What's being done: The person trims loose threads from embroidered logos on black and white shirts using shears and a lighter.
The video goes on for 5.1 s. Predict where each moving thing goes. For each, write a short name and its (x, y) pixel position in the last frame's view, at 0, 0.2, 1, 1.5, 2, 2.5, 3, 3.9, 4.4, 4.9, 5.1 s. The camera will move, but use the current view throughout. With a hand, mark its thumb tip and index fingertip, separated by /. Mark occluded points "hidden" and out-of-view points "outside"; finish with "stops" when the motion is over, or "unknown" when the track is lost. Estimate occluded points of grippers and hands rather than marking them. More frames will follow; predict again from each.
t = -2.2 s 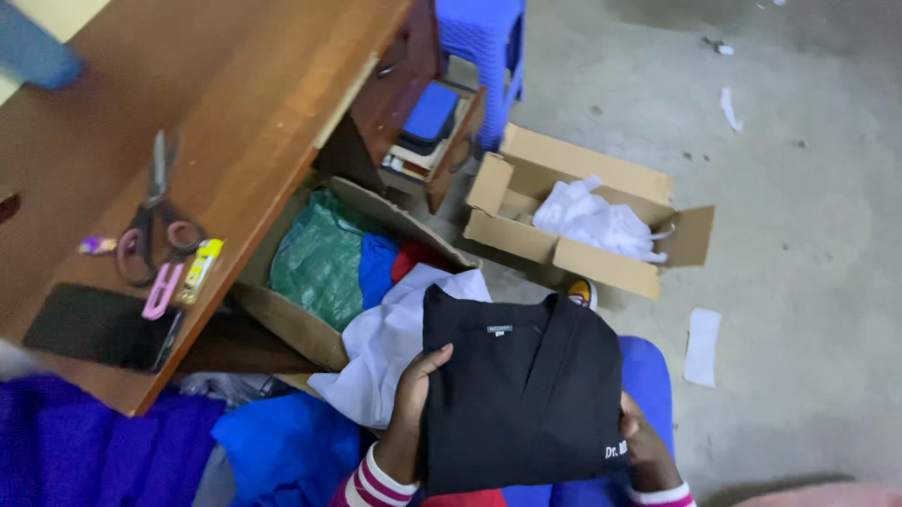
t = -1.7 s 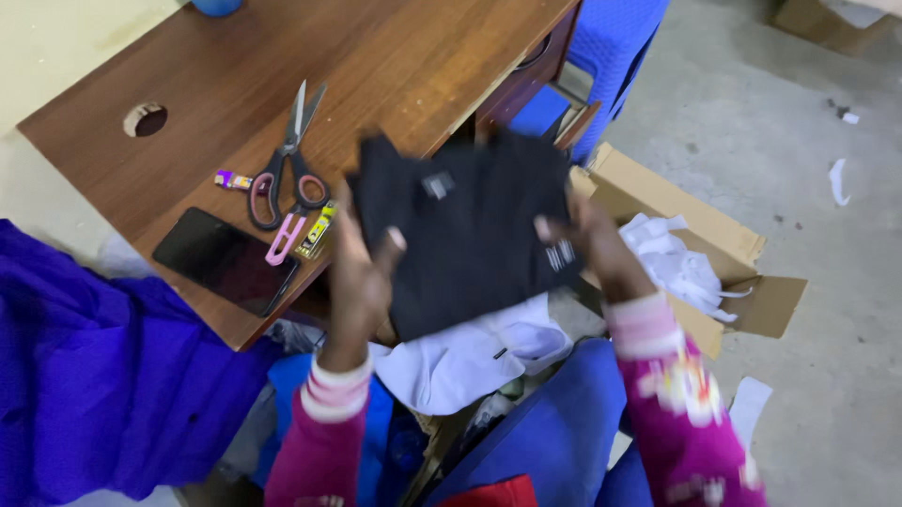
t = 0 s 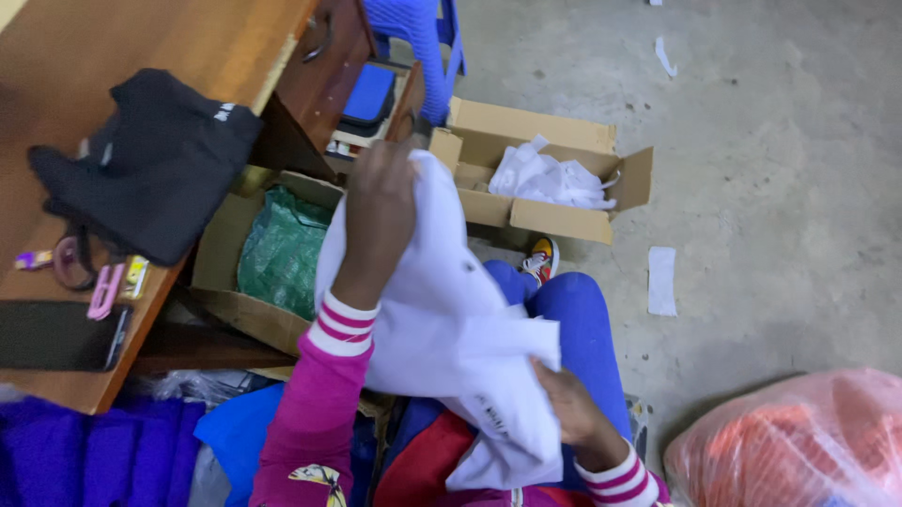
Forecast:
white embroidered shirt: (444, 317) (504, 337) (500, 332) (489, 339) (493, 341) (497, 329) (495, 335) stops
pink thread snips: (106, 292) (106, 292) (106, 292) (274, 321) (415, 346) (543, 368) stops
left hand: (415, 181)/(419, 152) (516, 295)/(526, 290) (278, 311)/(278, 296) (106, 276)/(77, 245) (133, 335)/(128, 329) (533, 387)/(542, 358) (535, 384)/(538, 354) (539, 384)/(545, 355) stops
right hand: (529, 395)/(523, 361) (608, 348)/(560, 340) (582, 377)/(571, 368) (566, 384)/(562, 362) (575, 377)/(569, 372) (571, 404)/(573, 388) (573, 400)/(573, 390) (571, 409)/(576, 396) stops

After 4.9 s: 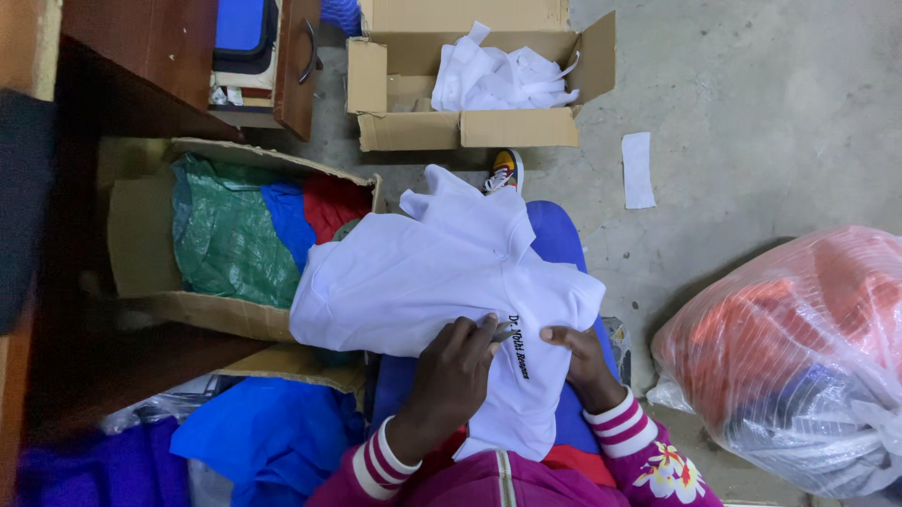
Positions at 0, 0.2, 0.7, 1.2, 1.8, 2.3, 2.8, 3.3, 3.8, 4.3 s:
right hand: (540, 359)/(546, 342) (541, 358)/(546, 343) (542, 350)/(544, 339) (541, 349)/(543, 327) (551, 338)/(551, 333) (548, 342)/(549, 335) stops

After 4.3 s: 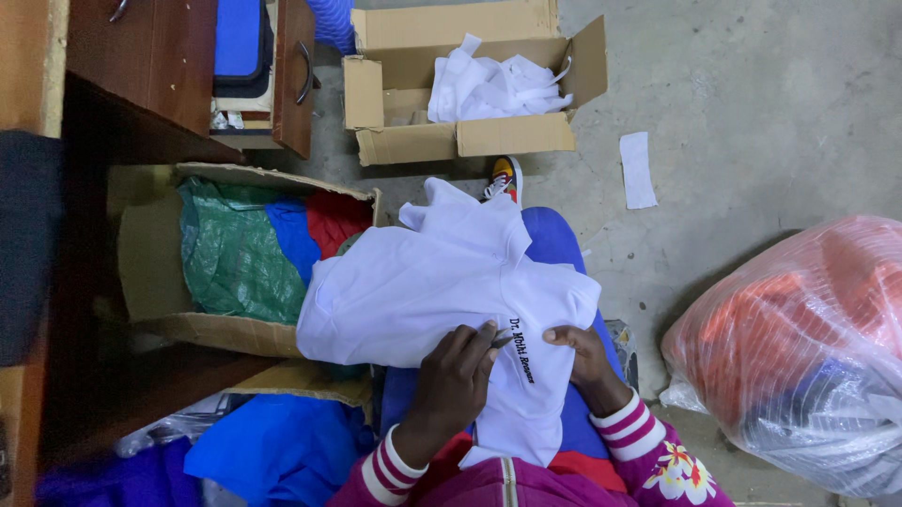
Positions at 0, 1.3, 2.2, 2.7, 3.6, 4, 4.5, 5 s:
pink thread snips: (499, 341) (500, 342) (502, 336) (499, 331) (513, 353) (513, 352) stops
left hand: (494, 359)/(496, 329) (494, 357)/(499, 328) (492, 356)/(499, 330) (492, 349)/(496, 326) (506, 373)/(512, 343) (506, 375)/(512, 345) (502, 363)/(511, 344) (503, 363)/(511, 341)
right hand: (547, 353)/(550, 344) (550, 342)/(550, 344) (544, 356)/(548, 344) (546, 355)/(549, 344) (556, 323)/(551, 322) stops

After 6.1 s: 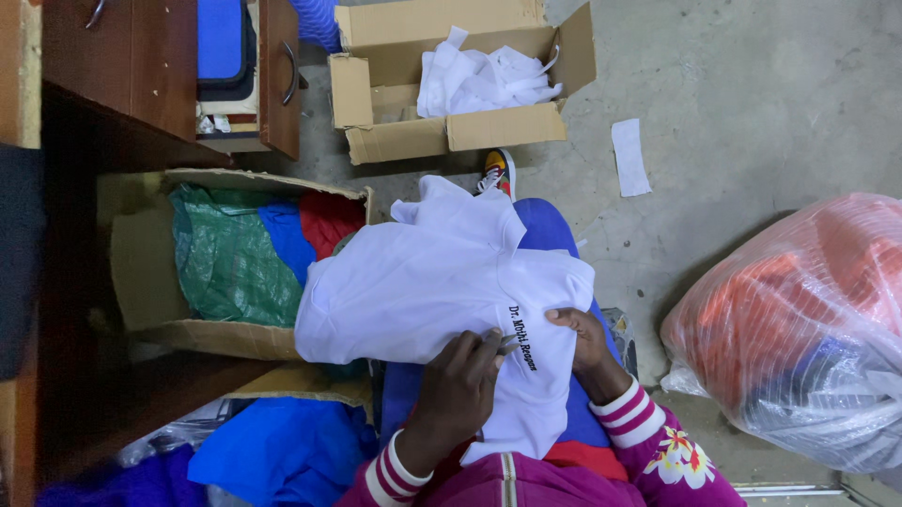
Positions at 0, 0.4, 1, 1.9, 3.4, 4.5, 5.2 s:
pink thread snips: (506, 344) (508, 343) (490, 332) hidden (516, 353) stops
left hand: (497, 365)/(504, 339) (500, 365)/(505, 339) (507, 371)/(496, 330) (544, 435)/(573, 424) (511, 369)/(513, 338) (515, 378)/(517, 348) (518, 376)/(522, 349)
right hand: (553, 327)/(549, 319) (548, 338)/(549, 320) (555, 323)/(548, 326) (586, 289)/(536, 280) (550, 349)/(532, 324) (549, 341)/(542, 320) (550, 342)/(546, 318)

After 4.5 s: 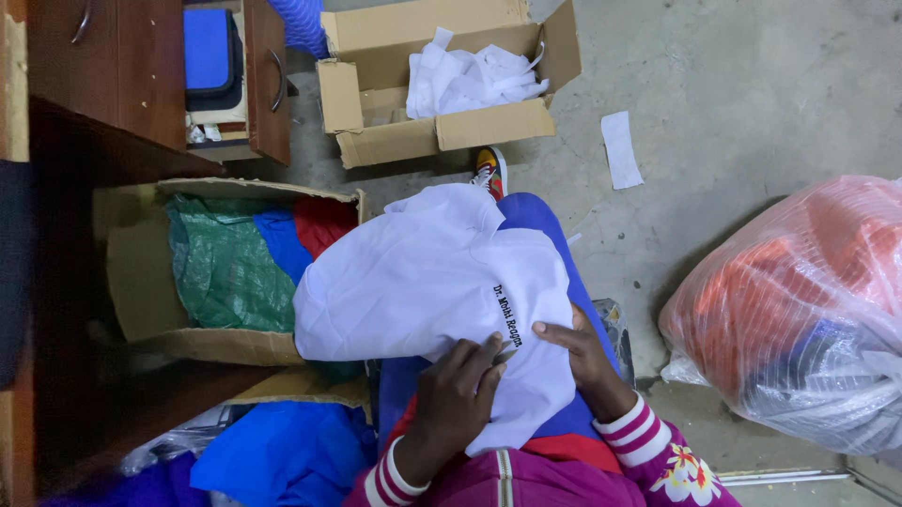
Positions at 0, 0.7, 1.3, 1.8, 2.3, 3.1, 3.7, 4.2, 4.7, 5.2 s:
white embroidered shirt: (448, 296) (449, 298) (448, 296) (433, 286) (380, 320) (432, 299) (427, 285) (437, 282) stops
pink thread snips: (502, 353) (503, 353) (477, 323) (453, 296) outside hidden hidden hidden hidden hidden
yellow lighter: hidden hidden hidden outside outside outside (466, 312) (463, 312) stops
left hand: (501, 371)/(502, 341) (504, 369)/(507, 343) (486, 452)/(537, 446) (441, 333)/(453, 300) outside (4, 433)/outside (488, 328)/(486, 319) (468, 297)/(482, 330) (468, 293)/(481, 325) (459, 291)/(477, 323)
right hand: (536, 334)/(529, 314) (537, 335)/(533, 312) (550, 359)/(527, 327) (550, 335)/(529, 322) (475, 332)/(448, 314) (540, 324)/(540, 304) (537, 338)/(541, 316) (559, 307)/(550, 275) stops

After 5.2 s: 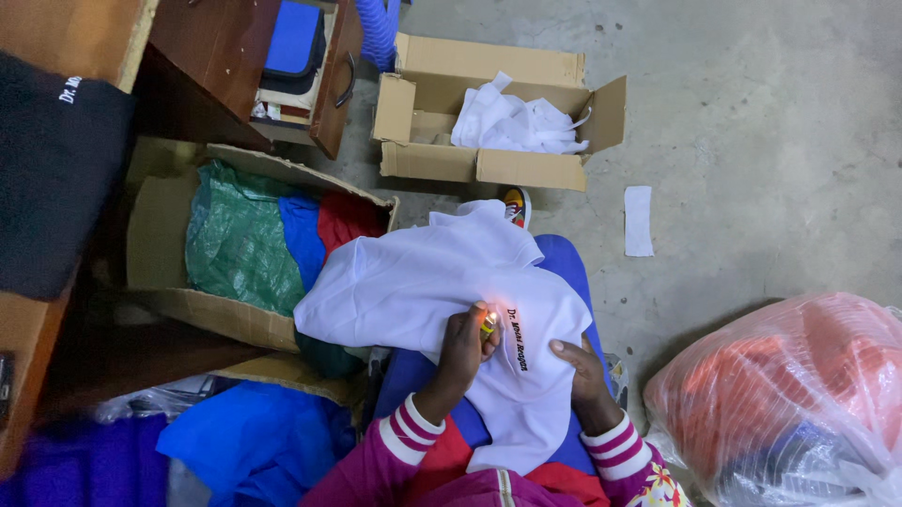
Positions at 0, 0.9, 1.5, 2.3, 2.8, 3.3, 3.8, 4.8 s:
white embroidered shirt: (457, 296) (457, 298) (457, 300) (446, 289) (472, 265) (464, 286) (455, 287) (477, 291)
yellow lighter: (488, 324) (499, 325) (506, 322) (515, 317) (577, 425) (572, 406) (501, 318) (442, 301)
left hand: (486, 310)/(497, 344) (498, 315)/(498, 348) (519, 344)/(504, 374) (526, 352)/(511, 327) (568, 400)/(565, 400) (558, 399)/(567, 397) (510, 331)/(512, 308) (482, 320)/(463, 312)
right hand: (568, 349)/(563, 323) (569, 348)/(560, 327) (567, 337)/(556, 321) (518, 424)/(511, 361) (582, 255)/(593, 240) (574, 350)/(554, 334) (564, 315)/(527, 310) (569, 310)/(558, 283)

